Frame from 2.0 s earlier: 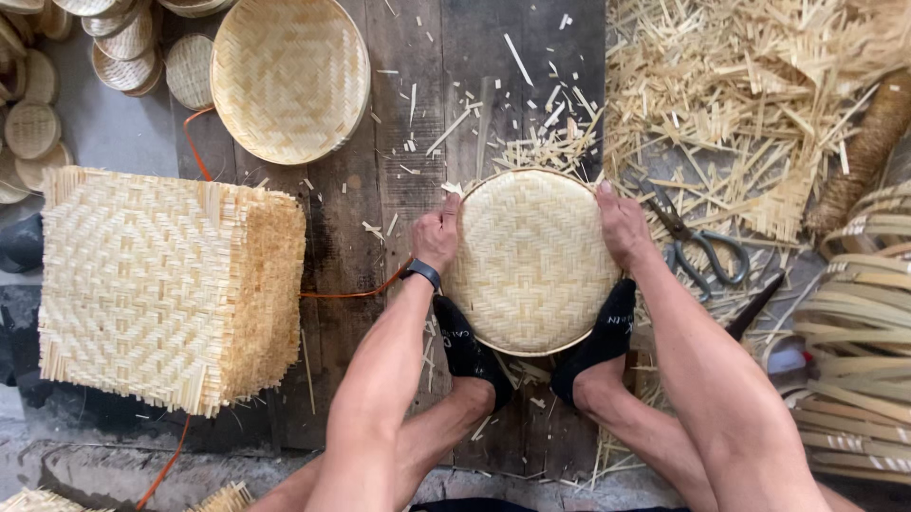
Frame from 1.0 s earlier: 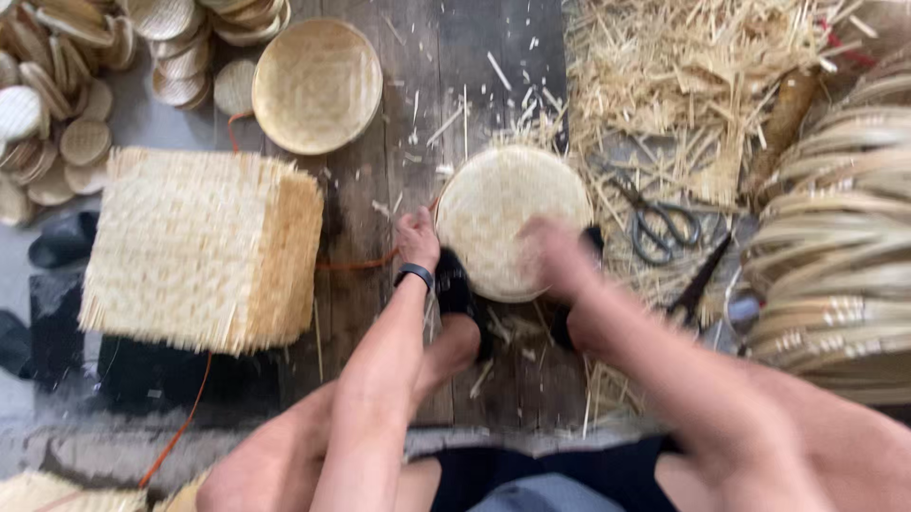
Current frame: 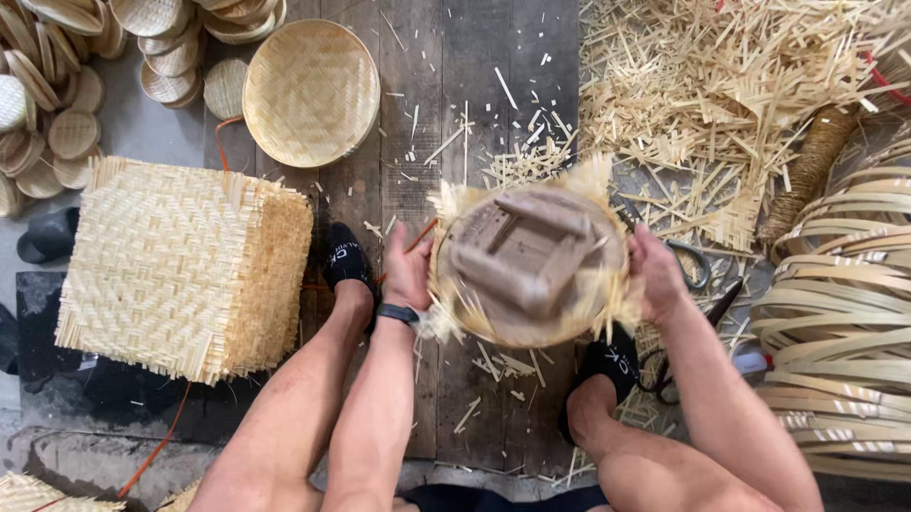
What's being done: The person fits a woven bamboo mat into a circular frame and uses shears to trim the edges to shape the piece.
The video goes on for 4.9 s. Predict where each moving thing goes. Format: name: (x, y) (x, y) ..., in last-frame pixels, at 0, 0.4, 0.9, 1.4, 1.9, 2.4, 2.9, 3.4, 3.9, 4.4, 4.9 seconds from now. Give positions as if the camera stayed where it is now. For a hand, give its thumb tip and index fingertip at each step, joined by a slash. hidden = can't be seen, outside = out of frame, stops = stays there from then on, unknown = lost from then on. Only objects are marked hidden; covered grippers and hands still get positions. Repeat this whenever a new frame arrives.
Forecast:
round woven bamboo tray: (528, 262) (524, 274) (525, 278) (514, 278) (517, 264) (515, 263) (519, 268) (517, 272) (516, 276) (509, 279) (511, 284)
round wooden stool mold: (527, 260) (523, 274) (525, 278) (514, 278) (517, 264) (515, 263) (519, 268) (517, 272) (516, 276) (509, 279) (510, 284)
gray-handled shears: (669, 253) (669, 253) (669, 253) (648, 266) (649, 301) (619, 274) (630, 264) (602, 249) (591, 241) (584, 245) (581, 248)
left hand: (400, 229)/(447, 236) (510, 278)/(454, 263) (506, 301)/(490, 258) (545, 284)/(522, 234) (545, 303)/(552, 243) (549, 305)/(551, 245) (533, 319)/(557, 271) (525, 320)/(553, 287) (521, 327)/(542, 302) (542, 321)/(525, 268) (519, 337)/(532, 283)
right hand: (640, 225)/(610, 236) (559, 268)/(575, 238) (548, 291)/(545, 246) (660, 302)/(679, 276) (633, 313)/(657, 315) (618, 281)/(645, 285) (627, 275)/(653, 271) (609, 261)/(647, 259) (603, 252)/(632, 243) (591, 254)/(619, 243) (592, 259)/(617, 258)

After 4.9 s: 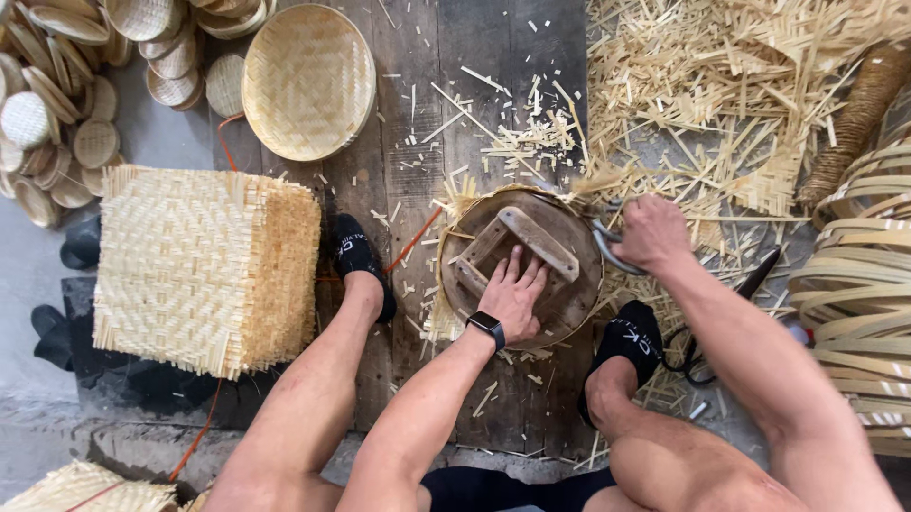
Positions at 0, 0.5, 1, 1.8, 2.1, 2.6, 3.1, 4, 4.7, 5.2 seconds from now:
gray-handled shears: (598, 225) (617, 231) (605, 230) (613, 232) (631, 249) (626, 242) (624, 245) (627, 257) (614, 237) (680, 245)
left hand: (531, 321)/(542, 265) (508, 331)/(538, 281) (495, 325)/(534, 288) (548, 314)/(552, 249) (530, 323)/(559, 267) (555, 297)/(525, 248) (567, 312)/(537, 252) (534, 344)/(545, 279) (514, 346)/(540, 285) (539, 326)/(536, 290)
right hand: (609, 236)/(638, 233) (622, 249)/(659, 221) (615, 242)/(641, 236) (622, 248)/(650, 233) (638, 257)/(660, 253) (631, 256)/(658, 243) (630, 258)/(662, 249) (637, 262)/(658, 254) (616, 257)/(647, 237) (667, 243)/(677, 266)

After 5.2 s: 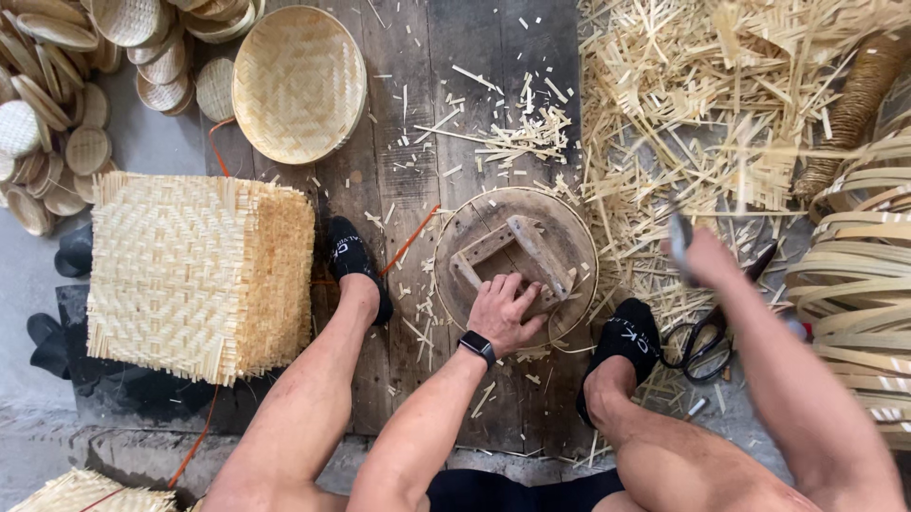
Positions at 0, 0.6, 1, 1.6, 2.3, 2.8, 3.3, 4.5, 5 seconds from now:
round woven bamboo tray: (515, 267) (520, 272) (516, 272) (523, 268) (520, 273) (514, 275) (520, 269) (519, 230) (495, 193)
round wooden stool mold: (515, 266) (519, 271) (516, 271) (523, 271) (523, 271) (513, 275) (517, 270) (523, 224) (615, 260)
gray-handled shears: (679, 235) (647, 229) (671, 301) (686, 203) stops
left hand: (538, 320)/(535, 283) (523, 334)/(530, 301) (523, 332)/(527, 300) (553, 214)/(553, 196) (576, 210)/(563, 203) (464, 221)/(458, 216) (444, 282)/(444, 290) (479, 262)/(457, 256) (436, 222)/(440, 211)
right hand: (666, 233)/(676, 256) (637, 241)/(660, 243) (647, 312)/(658, 311) (647, 250)/(665, 239) (592, 274)/(601, 274) (581, 286)/(591, 285) (584, 280)/(588, 282) (521, 239)/(539, 208) (685, 232)/(634, 222)

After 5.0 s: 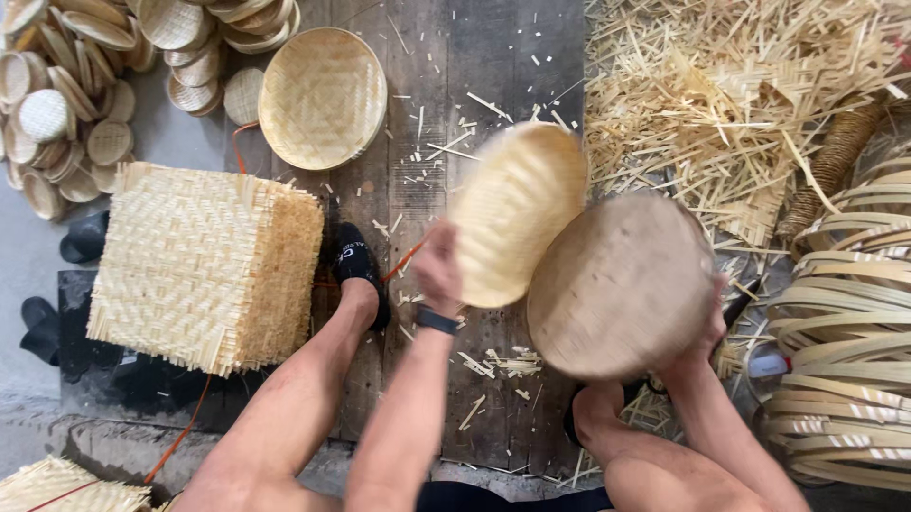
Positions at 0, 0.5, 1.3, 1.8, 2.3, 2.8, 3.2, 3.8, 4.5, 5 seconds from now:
round woven bamboo tray: (512, 210) (509, 234) (468, 127) (309, 89) (313, 83) (333, 89) stops
round wooden stool mold: (621, 286) (586, 297) (522, 257) stops
square woven bamboo mat: (178, 267) (178, 267) (178, 267) (178, 267) (178, 267) (199, 255) (160, 260) (552, 269) (533, 258) (586, 272)
left hand: (454, 229)/(458, 222) (423, 190)/(426, 190) (446, 223)/(456, 214) (351, 160)/(355, 146) (352, 164)/(333, 133) (265, 300)/(241, 298) (189, 288)/(198, 297) (489, 354)/(496, 334) (454, 266)/(445, 264) (554, 348)/(556, 341)
right hand: (689, 267)/(641, 254) (636, 283)/(591, 285) (634, 305)/(616, 310) (630, 306)/(613, 312) (634, 308)/(620, 314) (639, 299)/(625, 307) (640, 296)/(624, 302) (666, 274)/(637, 263) (594, 277)/(636, 251) (529, 317)/(534, 268)

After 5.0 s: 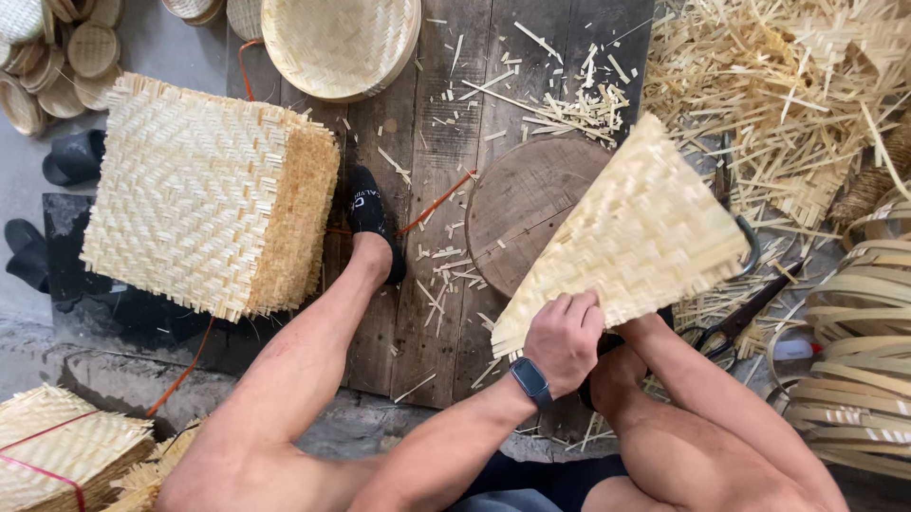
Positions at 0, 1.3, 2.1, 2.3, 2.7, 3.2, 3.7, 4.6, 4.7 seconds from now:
square woven bamboo mat: (633, 242) (562, 219) stops
bamboo hoop: hidden outside outside outside (694, 209) (645, 285) (643, 336) (603, 219) (594, 217)
left hand: (591, 322)/(594, 314) (439, 202)/(387, 185) (528, 186)/(493, 139) (690, 284)/(705, 174) (483, 117)/(515, 131) (519, 188)/(543, 211) (541, 202)/(533, 241) (438, 170)/(453, 202) (425, 174)/(450, 181)
right hand: (554, 287)/(563, 235) outside outside outside outside/(907, 95) (684, 198)/(717, 157) (596, 217)/(668, 231) (816, 147)/(798, 211) (811, 151)/(763, 208)

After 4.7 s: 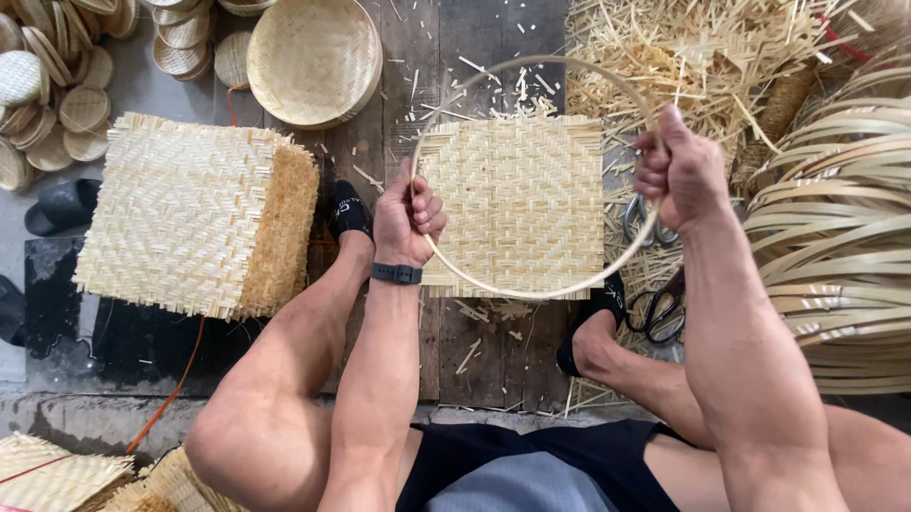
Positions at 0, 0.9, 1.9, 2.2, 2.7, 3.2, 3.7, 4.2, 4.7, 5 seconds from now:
square woven bamboo mat: (512, 206) (512, 206) (512, 206) (512, 206) (510, 200) (508, 208) (503, 216) (501, 218) (508, 216) (506, 228)
bamboo hoop: (538, 176) (505, 211) (509, 217) (504, 217) (511, 206) (508, 212) (502, 219) (501, 221) (510, 220) (509, 231)
left hand: (397, 162)/(418, 166) (429, 218)/(422, 202) (434, 225)/(426, 219) (434, 220)/(424, 206) (502, 138)/(506, 140) (503, 136)/(496, 147) (503, 137)/(495, 156) (505, 137)/(488, 162) (436, 175)/(438, 203) (433, 184)/(438, 208)
right hand: (677, 103)/(656, 148) (579, 214)/(584, 205) (586, 218)/(593, 214) (565, 211)/(580, 196) (468, 278)/(465, 249) (521, 140)/(522, 146) (561, 153)/(555, 194) (563, 157)/(553, 193) (446, 154)/(472, 162) (446, 154)/(481, 169)

